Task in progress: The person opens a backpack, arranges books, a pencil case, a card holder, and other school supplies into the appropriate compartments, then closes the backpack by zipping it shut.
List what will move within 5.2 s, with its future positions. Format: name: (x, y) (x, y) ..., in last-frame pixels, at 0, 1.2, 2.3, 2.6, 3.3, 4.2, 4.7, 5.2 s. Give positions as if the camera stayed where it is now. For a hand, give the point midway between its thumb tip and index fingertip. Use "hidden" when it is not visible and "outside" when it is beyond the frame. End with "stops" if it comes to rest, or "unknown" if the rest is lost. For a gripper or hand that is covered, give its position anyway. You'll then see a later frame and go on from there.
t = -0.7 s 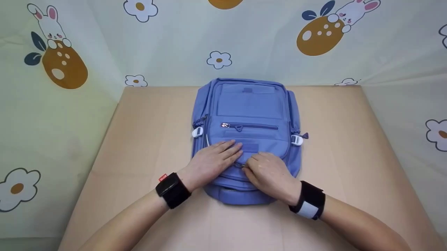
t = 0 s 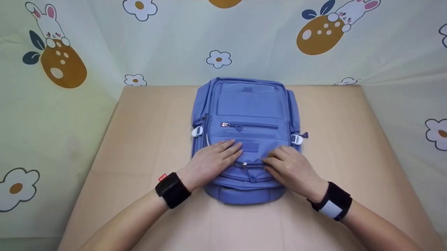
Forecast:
backpack zipper pull with blue loop: (247, 168) (243, 165) (224, 159) (224, 158) (224, 159) (210, 150) (206, 145) (207, 146)
right hand: (262, 165) (261, 166) (262, 165) (248, 165) (236, 164) (237, 164) (233, 162) (217, 154)

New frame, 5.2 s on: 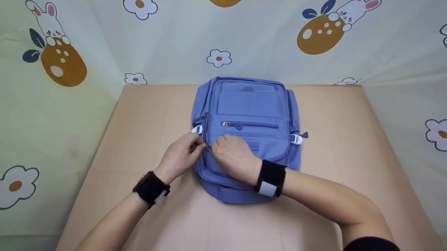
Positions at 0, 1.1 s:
backpack zipper pull with blue loop: (206, 145) (206, 123)
left hand: (200, 148) (201, 126)

